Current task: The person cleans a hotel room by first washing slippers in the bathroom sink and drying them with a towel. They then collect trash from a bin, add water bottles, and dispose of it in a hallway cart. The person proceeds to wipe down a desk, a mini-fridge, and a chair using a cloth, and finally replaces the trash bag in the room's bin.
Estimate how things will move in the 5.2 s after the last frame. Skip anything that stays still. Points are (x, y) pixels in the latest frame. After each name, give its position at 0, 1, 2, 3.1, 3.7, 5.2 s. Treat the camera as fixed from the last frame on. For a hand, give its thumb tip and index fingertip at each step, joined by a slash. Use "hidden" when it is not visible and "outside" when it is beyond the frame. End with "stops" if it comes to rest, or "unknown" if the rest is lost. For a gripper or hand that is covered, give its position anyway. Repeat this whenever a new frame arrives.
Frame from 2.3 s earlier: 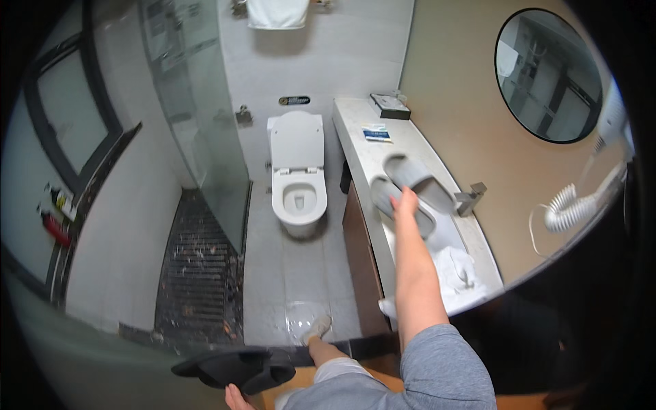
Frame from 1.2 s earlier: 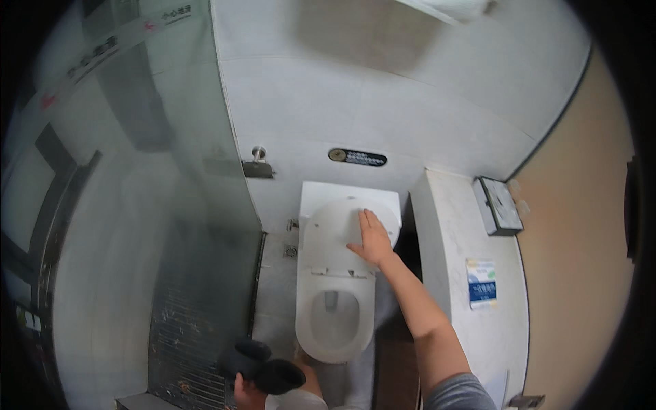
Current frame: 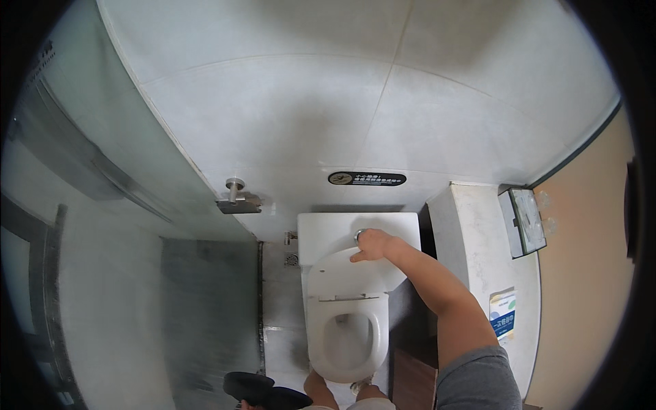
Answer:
pair of black slippers: (264, 392) (270, 393) (270, 375) (475, 401) (479, 409) outside
cardboard toilet paper tube: hidden hidden (383, 256) (523, 373) stops
left hand: (242, 402)/(253, 392) (245, 400)/(256, 390) (257, 388)/(268, 381) outside outside (473, 404)/(470, 406)
right hand: (352, 262)/(368, 252) (370, 235)/(379, 229) (399, 273)/(414, 253) outside outside (492, 409)/(495, 401)

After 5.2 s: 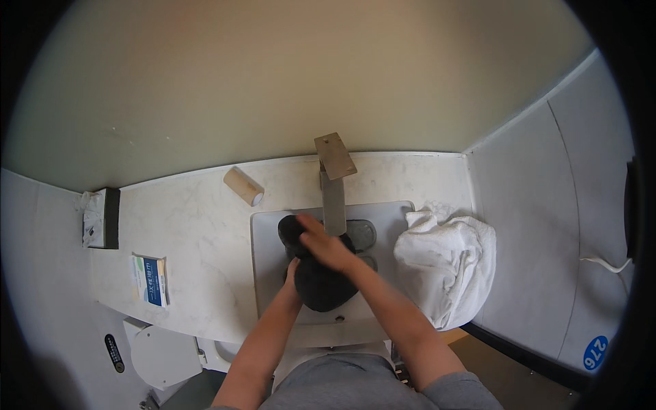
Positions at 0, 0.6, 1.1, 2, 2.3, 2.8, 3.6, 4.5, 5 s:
pair of gray slippers: (359, 241) (327, 259) (337, 250) (307, 269) (311, 275) (318, 256) (320, 279) (273, 302) (208, 318)
pair of black slippers: (318, 264) (214, 271) (212, 273) (212, 273) (212, 273) (212, 273) (208, 271) (304, 270) (264, 293)
left hand: (303, 252)/(316, 246) (203, 268)/(212, 254) (289, 270)/(278, 251) (312, 287)/(310, 270) (317, 293)/(318, 277) (312, 263)/(311, 260) (324, 265)/(330, 257) (278, 279)/(297, 271) (236, 308)/(242, 299)
right hand: (303, 242)/(303, 218) (338, 244)/(342, 238) (336, 257)/(334, 251) (329, 257)/(331, 249) (314, 239)/(301, 241) (371, 177)/(368, 159) (221, 296)/(200, 281) (315, 305)/(295, 294) (230, 259)/(220, 245)

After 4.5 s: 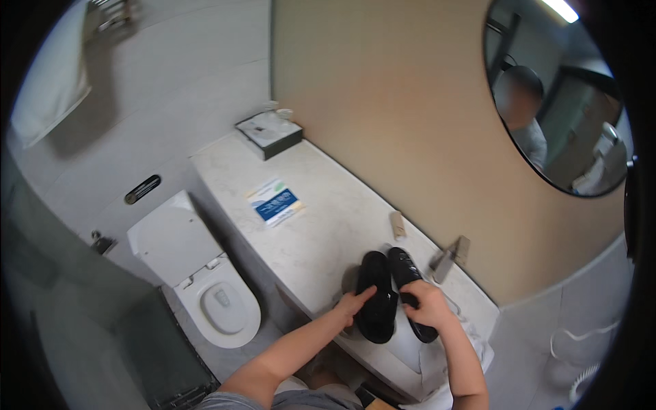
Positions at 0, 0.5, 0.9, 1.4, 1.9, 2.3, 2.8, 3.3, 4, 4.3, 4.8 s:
pair of gray slippers: (354, 297) (329, 258) (358, 274) (390, 291) hidden hidden hidden (553, 358) (578, 345) (576, 339) (561, 337)
pair of black slippers: (395, 295) (355, 287) (362, 278) (365, 308) hidden hidden hidden (539, 371) (575, 357) (571, 352) (551, 360)
cardboard toilet paper tube: (398, 225) (398, 225) (393, 267) outside outside outside outside (554, 392) (571, 374) (566, 370) (544, 370)
left hand: (376, 287)/(377, 297) (340, 275)/(338, 276) (343, 273)/(338, 265) (344, 292)/(353, 278) outside outside (514, 408)/(514, 402) (537, 368)/(535, 361) (571, 355)/(567, 352) (567, 349)/(564, 346) (555, 338)/(554, 337)
right hand: (407, 308)/(406, 293) (388, 246)/(389, 235) (386, 286)/(388, 276) outside outside outside outside (555, 389)/(557, 384) (571, 369)/(571, 368) (565, 363)/(566, 357) (545, 362)/(544, 363)

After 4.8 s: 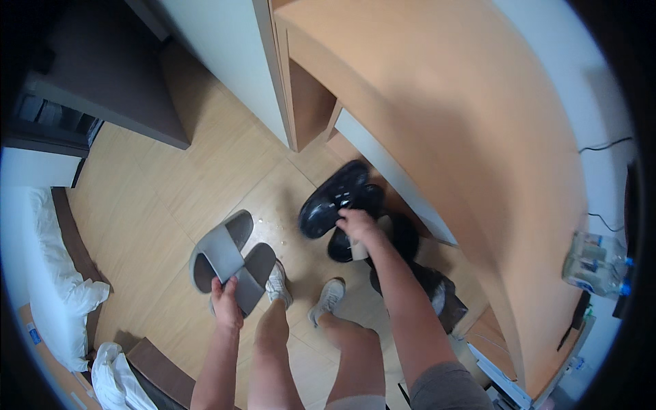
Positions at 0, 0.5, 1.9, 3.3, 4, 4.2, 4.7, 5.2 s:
pair of gray slippers: (234, 262) (259, 237) (395, 204) (404, 215) stops
pair of black slippers: (343, 208) (329, 189) (355, 169) stops
cardboard toilet paper tube: (358, 247) (325, 217) hidden (451, 309) (414, 303) (414, 316) (413, 352) (379, 350)
filled black trash bag: (430, 297) (430, 297) (430, 297) (430, 297) (399, 300) (405, 316) (376, 336) (346, 340)
left hand: (232, 278)/(229, 274) (256, 256)/(254, 251) (314, 198)/(317, 193) (378, 296)/(406, 278) (338, 265)/(349, 246) (347, 276)/(360, 268) (332, 336)/(344, 332) (287, 346)/(299, 342)
right hand: (336, 224)/(339, 219) (337, 195)/(339, 197) (424, 196)/(427, 195) (448, 315)/(450, 317) (425, 316)/(423, 317) (430, 328)/(428, 327) (412, 369)/(412, 366) (386, 367)/(387, 364)

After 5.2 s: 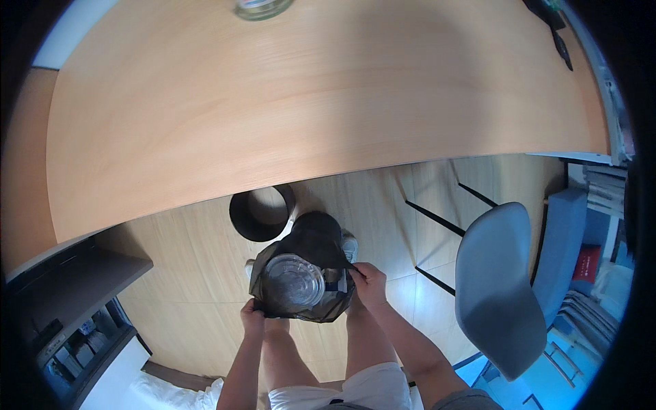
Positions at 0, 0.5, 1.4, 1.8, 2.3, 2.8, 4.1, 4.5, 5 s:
filled black trash bag: (302, 275) (320, 275) (314, 290) (307, 308) (280, 340) (259, 358) (203, 388) (192, 372) (200, 361)
two blue-necked glass bottles: (261, 8) (261, 8) (261, 8) (261, 8) (261, 8) (261, 8) (261, 8) (261, 8) outside
left hand: (261, 313)/(263, 305) (273, 306)/(277, 300) (283, 316)/(288, 326) (273, 349)/(278, 354) (260, 384)/(274, 390) (243, 395)/(266, 402) outside outside outside
right hand: (353, 271)/(353, 268) (369, 252)/(367, 258) (350, 286)/(358, 288) (358, 320)/(367, 319) (305, 310)/(318, 307) (272, 321)/(282, 330) (230, 345)/(238, 336) unknown

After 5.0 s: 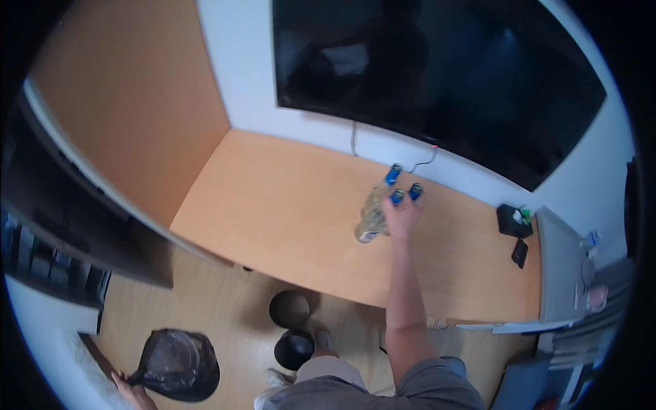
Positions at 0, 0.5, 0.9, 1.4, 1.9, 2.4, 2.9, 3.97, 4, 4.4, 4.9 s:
filled black trash bag: (176, 366) (171, 368) (149, 378) (96, 346) (64, 276) (63, 243) (59, 244) (82, 252) (81, 252) (61, 225) (43, 194)
two blue-necked glass bottles: (383, 215) (389, 272) (159, 331) (63, 297) (48, 239) (51, 196) (40, 187) (82, 224) (85, 225) hidden hidden
left hand: (106, 369)/(114, 370) (134, 386)/(140, 387) (124, 386)/(127, 386) (76, 360)/(77, 357) (53, 288)/(54, 287) (51, 258)/(51, 257) (49, 262)/(49, 259) (64, 266)/(64, 260) (63, 264)/(63, 258) (52, 227)/(52, 222) (43, 184)/(45, 184)
right hand: (387, 198)/(401, 194) (396, 230)/(406, 215) (139, 313)/(147, 311) (54, 295)/(55, 292) (42, 232)/(43, 231) (46, 192)/(47, 190) (38, 185)/(37, 184) (77, 221)/(79, 224) (81, 223)/(82, 225) (54, 199)/(53, 202) (49, 190)/(48, 195)

